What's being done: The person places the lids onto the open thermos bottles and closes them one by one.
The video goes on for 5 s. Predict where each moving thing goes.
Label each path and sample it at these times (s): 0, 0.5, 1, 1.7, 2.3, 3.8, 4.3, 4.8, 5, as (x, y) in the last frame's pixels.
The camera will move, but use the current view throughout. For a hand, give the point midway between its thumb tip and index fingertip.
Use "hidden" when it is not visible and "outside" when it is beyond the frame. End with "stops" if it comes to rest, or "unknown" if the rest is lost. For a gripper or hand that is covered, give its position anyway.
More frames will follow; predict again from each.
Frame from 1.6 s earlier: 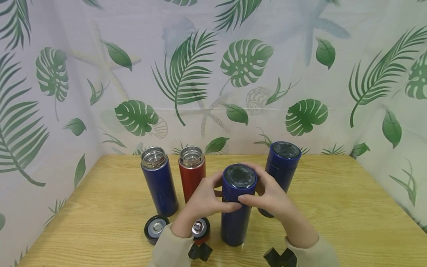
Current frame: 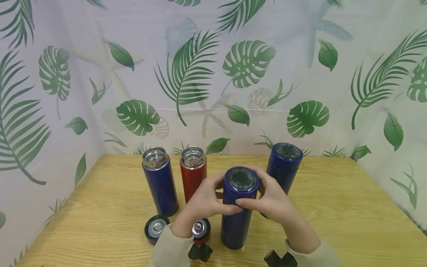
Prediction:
right hand: (242, 179) (241, 179) (241, 178) (242, 180) (243, 179) (243, 178) (246, 178) (250, 176) (253, 175)

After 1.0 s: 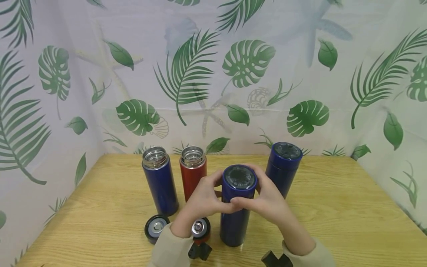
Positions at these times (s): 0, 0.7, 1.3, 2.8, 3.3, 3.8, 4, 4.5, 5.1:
blue thermos bottle: (234, 222) (236, 222) (237, 220) (239, 227) (239, 225) (238, 222) (240, 218) (245, 205) (242, 197)
blue thermos lid: (240, 182) (241, 184) (241, 182) (242, 182) (242, 182) (242, 181) (244, 178) (246, 165) (244, 158)
left hand: (244, 184) (245, 189) (244, 187) (245, 186) (245, 193) (246, 194) (248, 191) (246, 180) (240, 174)
right hand: (240, 177) (242, 180) (243, 178) (243, 177) (246, 178) (250, 176) (252, 175) (263, 167) (264, 167)

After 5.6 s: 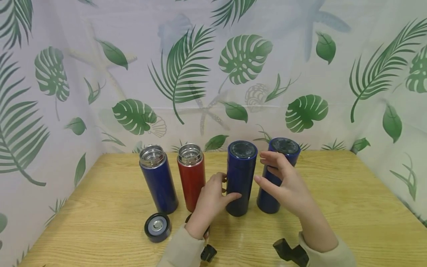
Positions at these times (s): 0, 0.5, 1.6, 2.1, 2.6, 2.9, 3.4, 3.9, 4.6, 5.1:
left hand: (239, 180) (238, 176) (233, 183) (216, 188) (208, 191) (205, 193) (200, 194) stops

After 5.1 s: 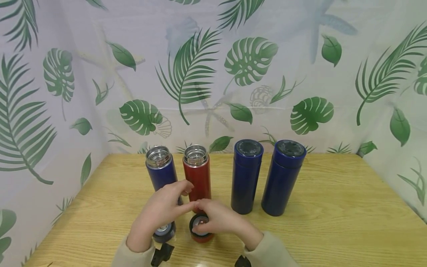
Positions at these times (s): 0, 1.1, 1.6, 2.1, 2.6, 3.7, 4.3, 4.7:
red thermos lid: (201, 228) (199, 230) (201, 233) (204, 237) (211, 219) (228, 198) (229, 191) (231, 188)
left hand: (205, 191) (208, 201) (208, 202) (207, 201) (208, 197) (200, 167) (202, 167) (204, 170)
right hand: (200, 212) (203, 224) (207, 228) (208, 230) (215, 213) (229, 191) (231, 185) (232, 181)

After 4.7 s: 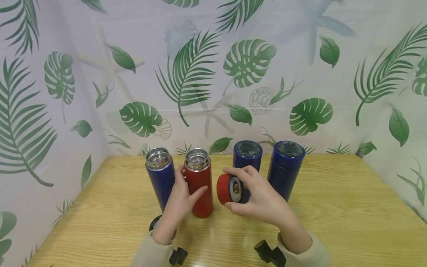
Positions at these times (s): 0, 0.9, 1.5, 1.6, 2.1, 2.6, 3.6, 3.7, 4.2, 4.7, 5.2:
red thermos bottle: (200, 183) (211, 198) (215, 203) (216, 203) (219, 206) (220, 208) (224, 217) stops
red thermos lid: (230, 189) (241, 173) (246, 168) (246, 168) (243, 167) (241, 169) (228, 178) (228, 178) (224, 182) stops
left hand: (204, 171) (218, 184) (222, 188) (223, 189) (226, 192) (227, 191) (229, 194) (229, 194) stops
right hand: (231, 182) (243, 165) (250, 163) (251, 163) (249, 165) (245, 166) (234, 176) (234, 176) (229, 178) (232, 175) (233, 173)

